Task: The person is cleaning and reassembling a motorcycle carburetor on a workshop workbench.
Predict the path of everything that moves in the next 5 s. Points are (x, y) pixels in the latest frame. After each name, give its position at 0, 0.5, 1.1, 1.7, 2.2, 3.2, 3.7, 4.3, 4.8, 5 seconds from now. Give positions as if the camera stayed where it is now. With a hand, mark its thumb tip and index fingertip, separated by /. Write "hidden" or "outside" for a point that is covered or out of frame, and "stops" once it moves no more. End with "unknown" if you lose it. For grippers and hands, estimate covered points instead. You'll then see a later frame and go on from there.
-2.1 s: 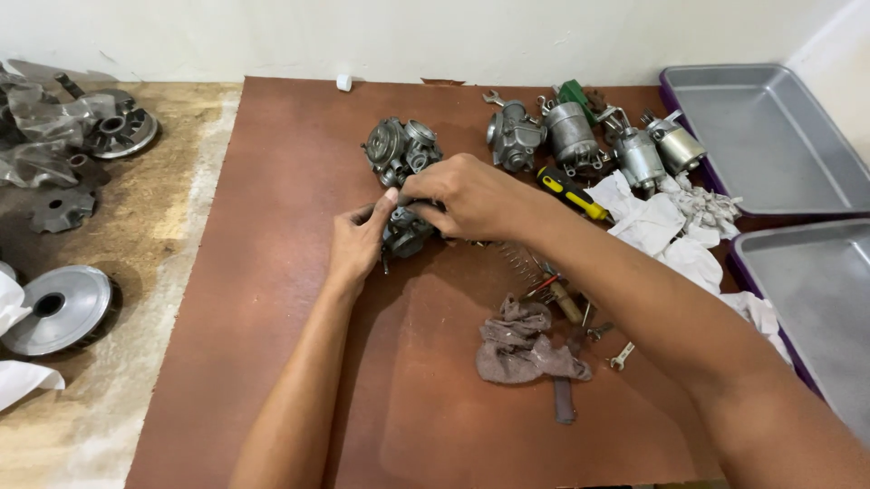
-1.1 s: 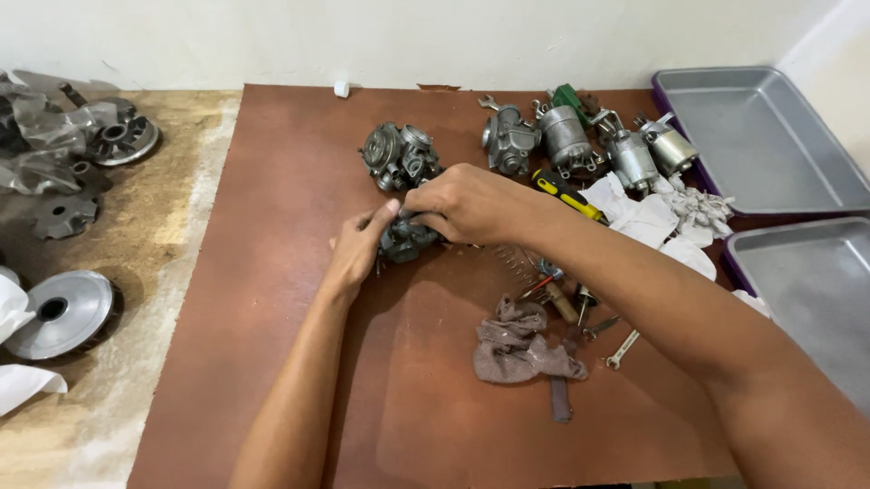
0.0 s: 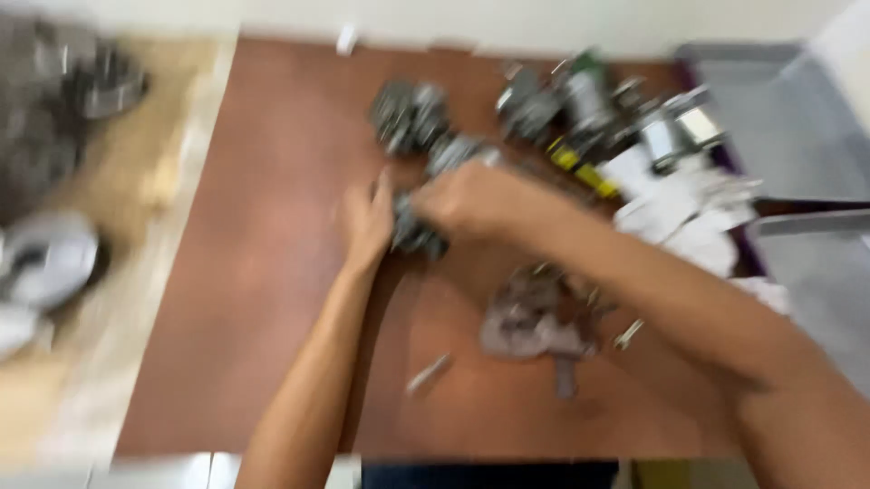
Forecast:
small dark gray carburetor body: (415, 228) (418, 227) (425, 227) (428, 231) (428, 230) (425, 237) (425, 245) (473, 154) (490, 35) (479, 59)
small gray carburetor top cap: hidden (430, 207) (456, 300) (458, 296) (455, 299) (476, 262) hidden hidden hidden hidden
small thin coil spring: (428, 374) (428, 374) (428, 374) (475, 317) (474, 307) (497, 255) hidden hidden hidden hidden
left hand: (380, 175)/(387, 190) (393, 172)/(396, 212) (397, 177)/(399, 212) (399, 181)/(400, 217) (399, 181)/(400, 215) (396, 175)/(424, 202) (377, 170)/(415, 186) (344, 160)/(390, 171) (352, 166)/(392, 175) (358, 165)/(396, 174)
right hand: (428, 212)/(427, 209) (433, 210)/(433, 198) (463, 301)/(461, 283) (484, 333)/(482, 312) (477, 312)/(460, 291) (479, 270)/(476, 258) (443, 248)/(449, 246) (508, 165)/(490, 160) (503, 40)/(504, 50) (489, 59)/(491, 68)

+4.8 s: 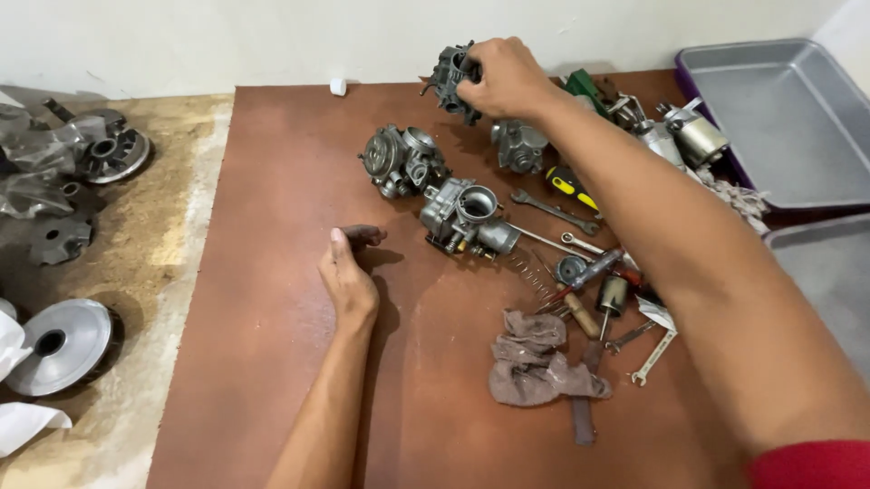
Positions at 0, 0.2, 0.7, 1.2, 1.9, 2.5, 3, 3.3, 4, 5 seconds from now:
small dark gray carburetor body: (455, 82) (451, 102) (453, 112) stops
silver carburetor with round neck: (466, 219) (466, 219) (466, 219) (466, 219) (463, 234) (443, 258) (426, 286) (418, 298) (416, 305) (397, 290)
left hand: (333, 233)/(376, 233) (338, 232)/(379, 231) (342, 232)/(382, 234) (341, 226)/(384, 234) (339, 228)/(379, 235) (336, 231)/(373, 228) (323, 234)/(342, 222) (321, 236)/(352, 225) (378, 254)/(397, 249) (339, 250)/(387, 231)
right hand: (471, 82)/(473, 91) (461, 98)/(465, 107) (481, 123)/(474, 125) (471, 143)/(475, 145) (475, 266)/(485, 205) (460, 293)/(457, 255) (446, 315)/(424, 300) (456, 335)/(424, 319) (471, 351)/(446, 341) (447, 301)/(447, 268)

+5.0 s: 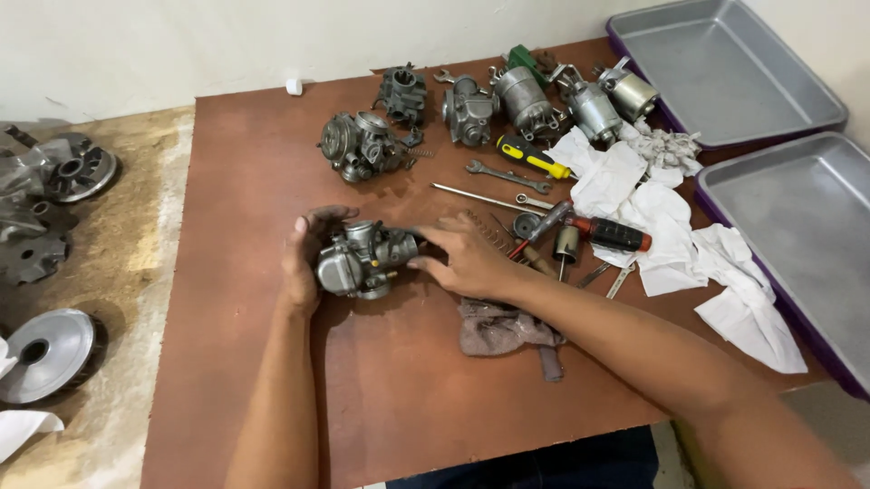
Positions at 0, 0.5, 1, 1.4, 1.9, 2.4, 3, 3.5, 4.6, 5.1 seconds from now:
silver carburetor with round neck: (362, 258) (359, 254) (366, 255) (360, 255) (360, 255) (360, 259) (361, 258) (364, 253) (329, 292) (318, 304)
white paper towel: (608, 181) (608, 181) (608, 181) (608, 181) (608, 181) (608, 181) (608, 181) (608, 181) (662, 180) (613, 141)
left hand: (298, 223)/(346, 206) (297, 221)/(352, 212) (343, 234)/(351, 220) (332, 224)/(353, 217) (302, 221)/(352, 212) (289, 221)/(335, 208) (294, 222)/(336, 210) (306, 221)/(344, 214) (259, 235)/(295, 239) (245, 249)/(280, 255)
right hand: (412, 264)/(408, 234) (406, 262)/(403, 217) (409, 226)/(394, 210) (423, 201)/(410, 213) (527, 171)/(515, 166) (612, 162)/(603, 152) (588, 175)/(583, 164) (684, 142)/(683, 123) (685, 174)/(689, 166) (603, 170)/(602, 145)

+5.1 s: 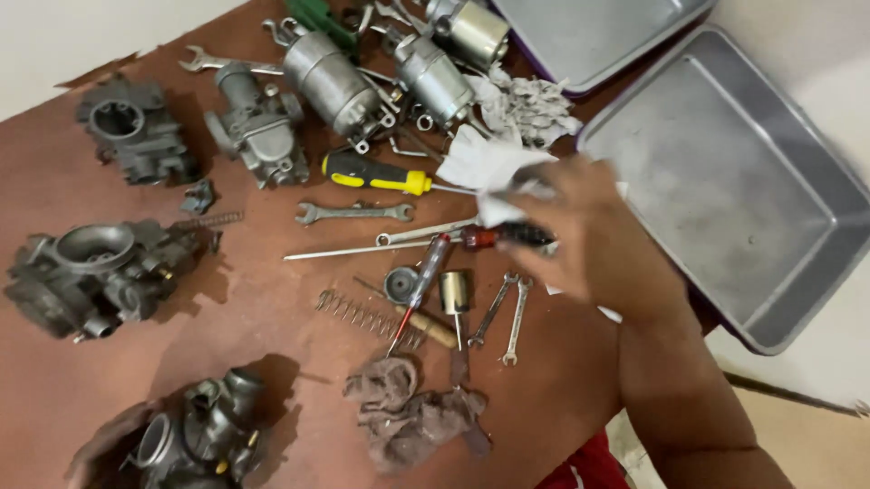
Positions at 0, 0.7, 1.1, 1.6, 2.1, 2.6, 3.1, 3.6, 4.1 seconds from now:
silver carburetor with round neck: (201, 435) (199, 470) (199, 470) (190, 470) (173, 464) outside outside outside outside
brass throttle slide with needle: (455, 292) (455, 316) (430, 337) (352, 320) (290, 342) outside outside outside outside
white paper towel: (506, 206) (532, 262) stops
left hand: (38, 453)/(109, 408) outside/(125, 424) outside/(40, 488) outside/(126, 462) outside/(122, 451) outside outside outside outside
right hand: (501, 246)/(489, 201) (465, 360)/(459, 316) (456, 393)/(444, 326) (338, 396)/(354, 329) (290, 403)/(297, 358) outside outside outside outside

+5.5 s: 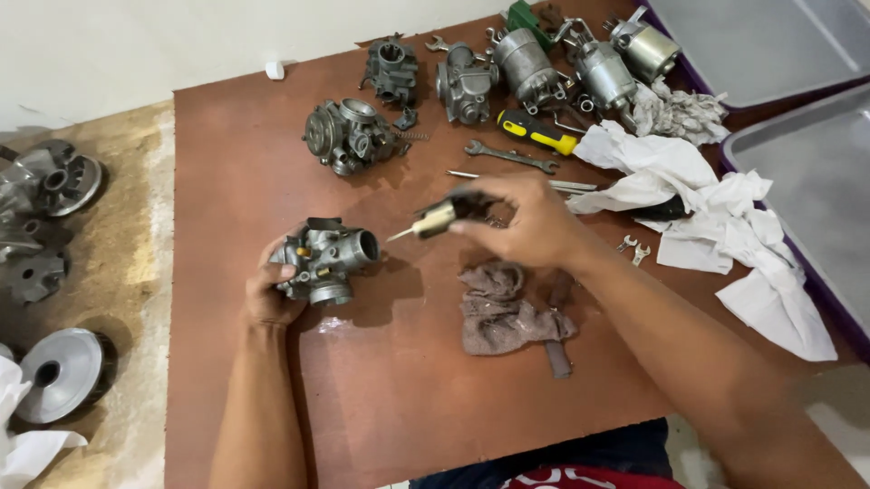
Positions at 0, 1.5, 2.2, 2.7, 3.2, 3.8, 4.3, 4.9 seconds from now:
silver carburetor with round neck: (324, 264) (334, 282) (338, 285) (335, 283) (327, 287) (331, 284) (341, 285) (338, 275)
brass throttle slide with needle: (435, 219) (474, 232) stops
dirty brown rag: (507, 312) (507, 312) (507, 312) (507, 312) (497, 313) (393, 304) (407, 318) (409, 301)
left hand: (299, 272)/(304, 228) (307, 299)/(344, 236) (309, 301)/(343, 237) (310, 298)/(343, 237) (293, 302)/(341, 238) (300, 296)/(331, 238) (316, 302)/(338, 241) (319, 292)/(333, 231)
right hand: (455, 229)/(445, 202) (397, 344)/(345, 299) (418, 350)/(372, 299) (425, 270)/(404, 265) (510, 318)/(510, 285) (408, 333)/(387, 300) (423, 370)/(418, 346) (413, 314)/(393, 311)

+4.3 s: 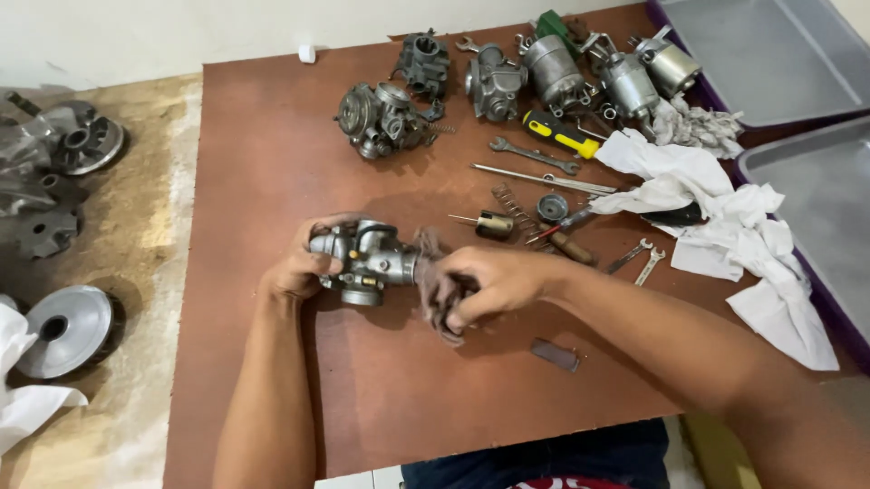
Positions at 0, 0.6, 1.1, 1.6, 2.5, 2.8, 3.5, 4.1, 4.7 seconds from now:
silver carburetor with round neck: (363, 259) (362, 248) (364, 246) (363, 239) (378, 245) (382, 244) (394, 265) stops
dirty brown rag: (439, 288) (446, 270) (458, 256) (451, 284) stops
left hand: (338, 272)/(361, 217) (343, 263)/(359, 207) (344, 258)/(358, 204) (339, 243)/(354, 195) (351, 254)/(367, 204) (358, 257)/(375, 205) (379, 277)/(392, 226) (346, 240)/(361, 195) (380, 243)/(366, 189)
right hand: (449, 341)/(441, 319) (448, 282)/(425, 281) (448, 294)/(480, 290) (487, 323)/(465, 283) (520, 233)/(526, 212) (499, 234)/(502, 206) (501, 228)/(503, 204) (501, 239)/(508, 210) (504, 247)/(509, 219)

